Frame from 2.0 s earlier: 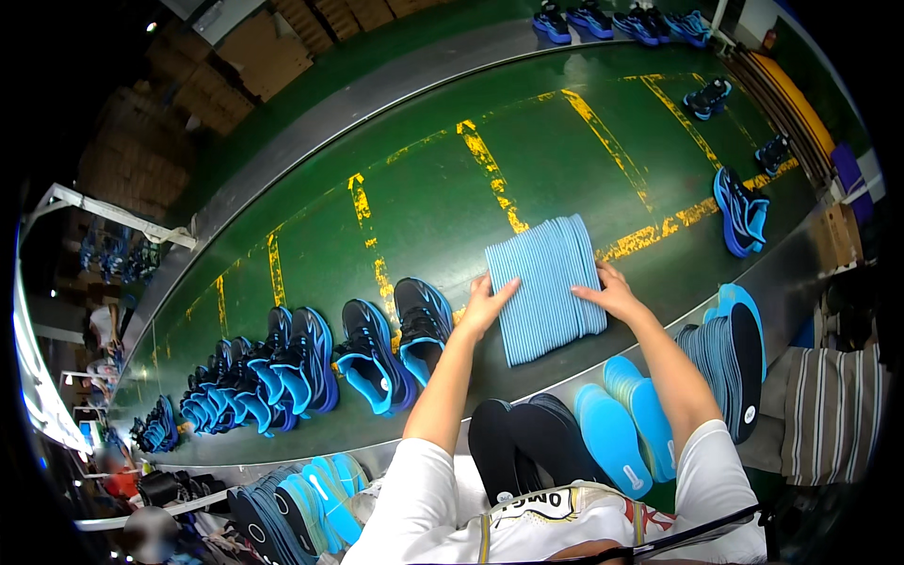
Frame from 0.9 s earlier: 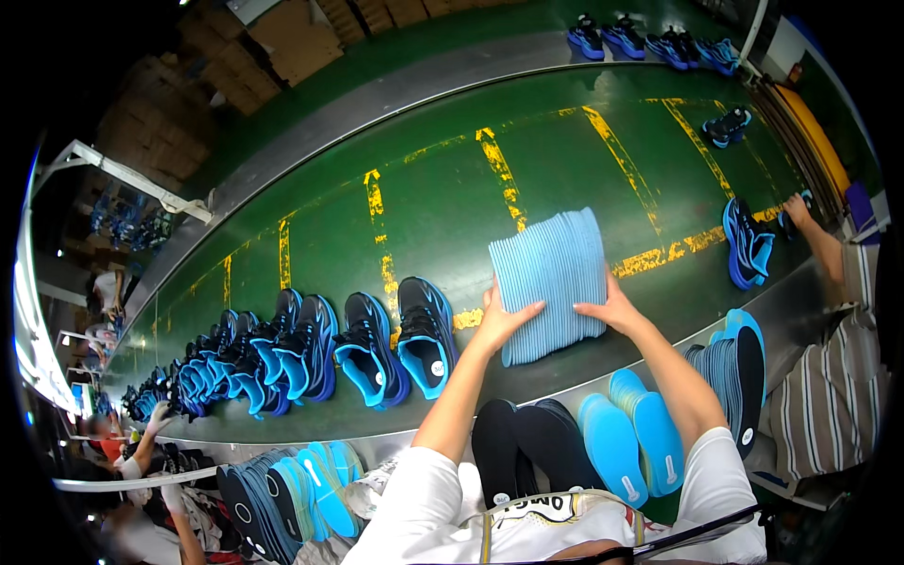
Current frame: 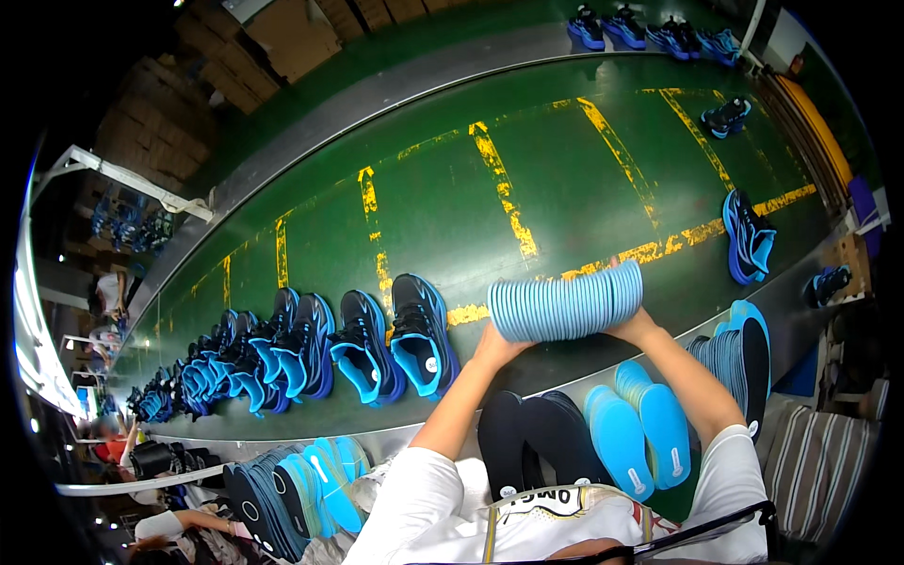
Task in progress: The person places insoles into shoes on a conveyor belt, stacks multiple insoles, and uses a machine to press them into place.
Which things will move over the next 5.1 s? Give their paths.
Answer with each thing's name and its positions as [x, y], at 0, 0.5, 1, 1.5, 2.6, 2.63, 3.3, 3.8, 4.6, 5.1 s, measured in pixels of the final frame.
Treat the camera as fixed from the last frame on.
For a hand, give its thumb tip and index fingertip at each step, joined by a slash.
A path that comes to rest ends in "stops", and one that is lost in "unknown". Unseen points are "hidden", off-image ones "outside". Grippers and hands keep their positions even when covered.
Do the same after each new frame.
stack of blue-edged black insoles: [565, 304] [550, 296] [555, 269] [556, 268] [573, 482] [581, 500] outside [228, 502] [243, 487] [248, 494]
left hand: [538, 336]/[527, 302] [536, 311]/[507, 289] [545, 325]/[520, 281] [542, 326]/[524, 291] [560, 559]/[459, 548] outside outside [241, 489]/[245, 481] [255, 486]/[253, 478] [291, 492]/[268, 498]
right hand: [587, 326]/[591, 290] [580, 315]/[593, 272] [586, 316]/[612, 245] [590, 314]/[608, 260] [711, 382]/[667, 365] [712, 394]/[668, 381] [410, 539]/[377, 500] [214, 519]/[201, 492] [234, 500]/[223, 476] [243, 496]/[221, 481]

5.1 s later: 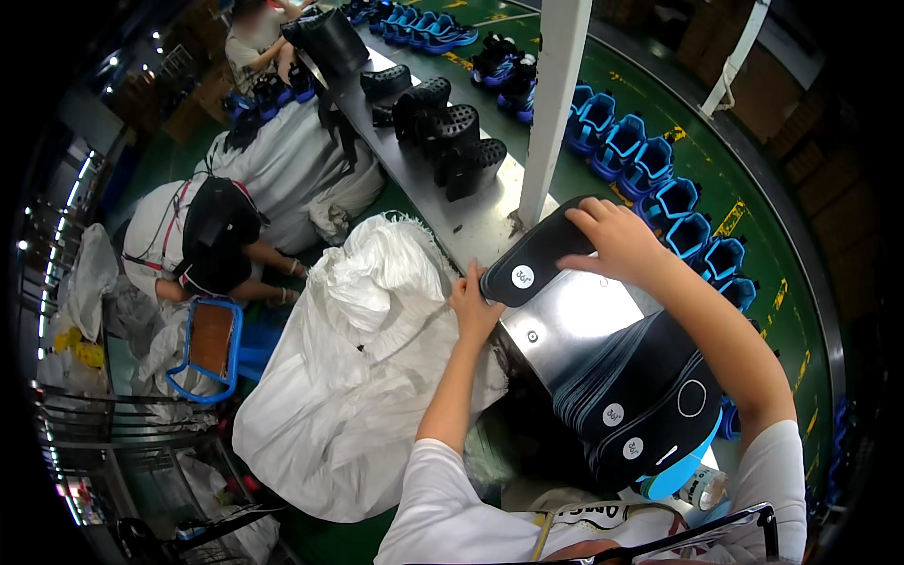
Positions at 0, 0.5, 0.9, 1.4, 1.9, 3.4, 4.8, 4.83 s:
stack of blue-edged black insoles: [540, 257] [535, 237] [536, 241] [531, 243] [542, 273] stops
stack of blue-edged black insoles: hidden hidden hidden hidden hidden outside [781, 477] [777, 480]
left hand: [506, 300]/[474, 262] [508, 291]/[477, 260] [513, 297]/[477, 269] [510, 305]/[467, 271] [486, 399]/[436, 378] [720, 564]/outside [757, 480]/[778, 440] [754, 481]/[775, 442]
right hand: [571, 265]/[574, 213] [582, 245]/[567, 206] [581, 248]/[565, 212] [581, 259]/[566, 215] [811, 407]/[828, 378] outside [760, 498]/[772, 490] [756, 500]/[770, 492]

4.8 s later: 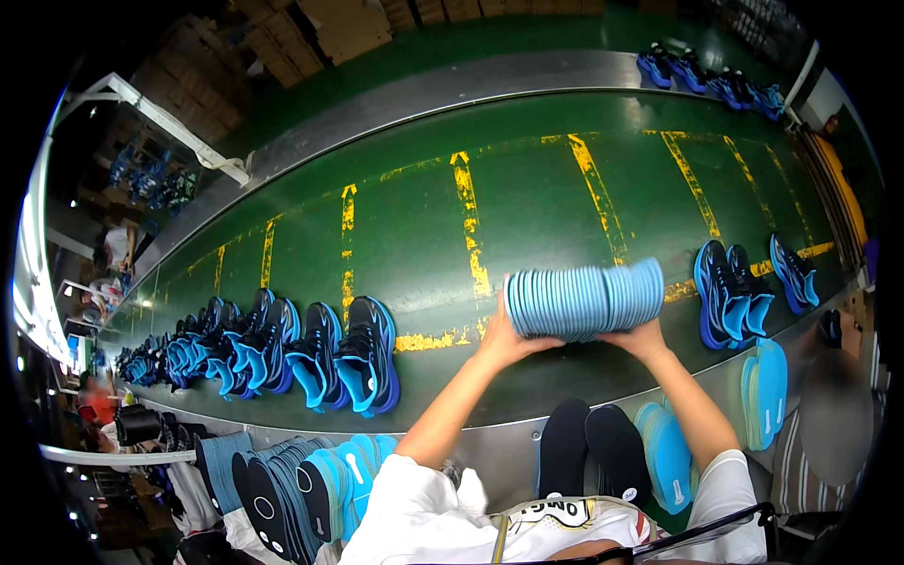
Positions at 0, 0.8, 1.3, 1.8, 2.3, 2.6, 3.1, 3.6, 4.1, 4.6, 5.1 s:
stack of blue-edged black insoles: [582, 301] [575, 299] [576, 298] [569, 315] [572, 291] [573, 294] [571, 296] [622, 276] outside outside [271, 508]
left hand: [548, 348]/[515, 284] [559, 335]/[524, 291] [568, 313]/[521, 277] [549, 333]/[542, 303] [559, 321]/[527, 280] [563, 330]/[526, 276] [563, 339]/[519, 279] [541, 291]/[500, 252] outside outside [294, 480]/[302, 470]
right hand: [601, 339]/[626, 290] [596, 324]/[620, 293] [593, 306]/[611, 277] [602, 338]/[626, 287] [594, 324]/[619, 291] [589, 337]/[623, 279] [586, 348]/[625, 282] [695, 318]/[696, 251] outside outside [263, 511]/[243, 491]

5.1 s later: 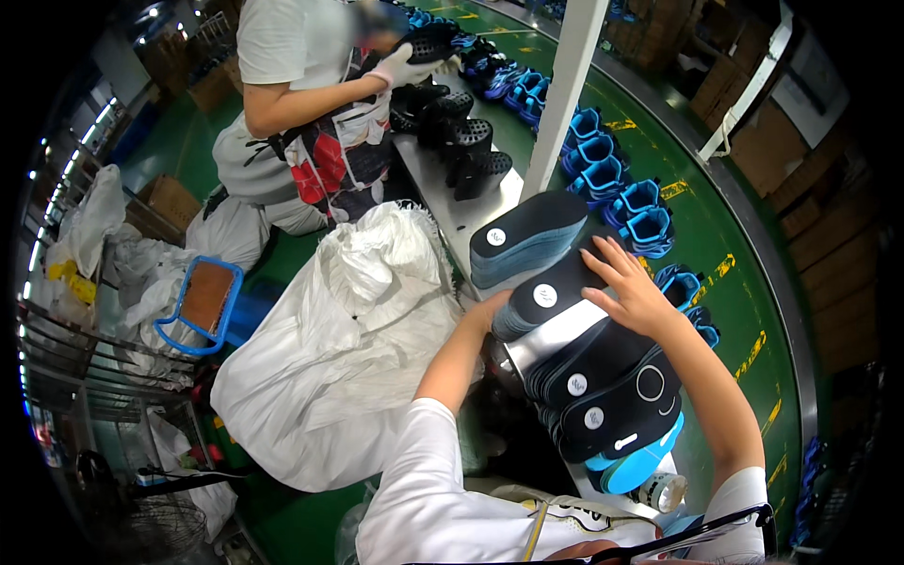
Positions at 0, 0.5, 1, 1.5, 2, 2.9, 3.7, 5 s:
stack of blue-edged black insoles: [554, 292] [561, 279] [545, 281] [536, 280] [541, 282] stops
black insole with white sticker: [682, 518] [682, 518] [682, 518] [682, 518] [682, 518] [682, 518] [660, 531] [732, 543]
left hand: [532, 291]/[548, 297] [500, 288]/[513, 289] [512, 344]/[493, 303] [506, 327]/[477, 303] [564, 329]/[572, 314] [520, 314]/[523, 320] [668, 546]/[659, 545] [750, 508]/[740, 505]
right hand: [588, 297]/[586, 256] [584, 289]/[587, 249] [557, 302]/[564, 260] [570, 302]/[561, 265] [575, 320]/[567, 279] outside outside/[658, 564] outside

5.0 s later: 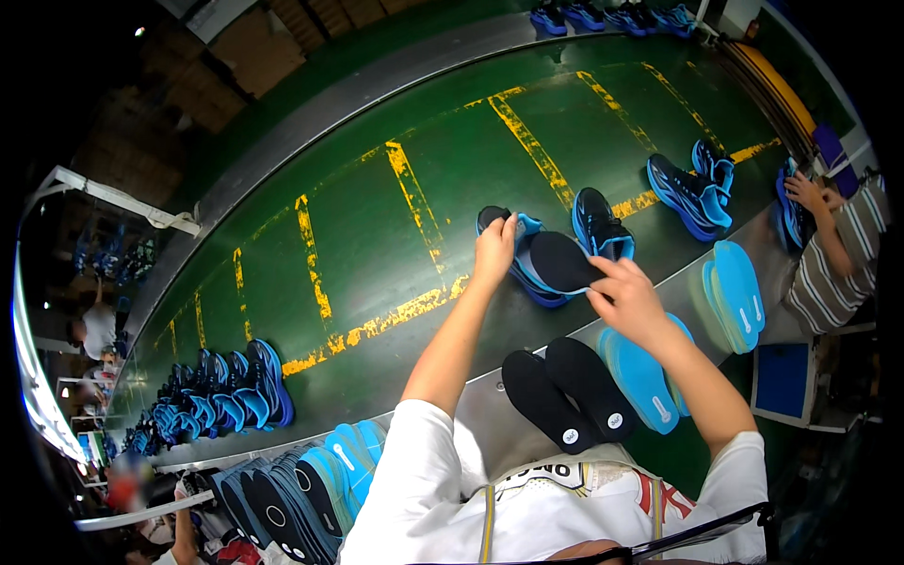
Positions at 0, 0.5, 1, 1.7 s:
black insole with white sticker: [564, 263] [538, 252] [536, 251] hidden
right hand: [596, 295]/[597, 290] [543, 270]/[543, 265] [543, 271]/[544, 271] [551, 279]/[551, 275]

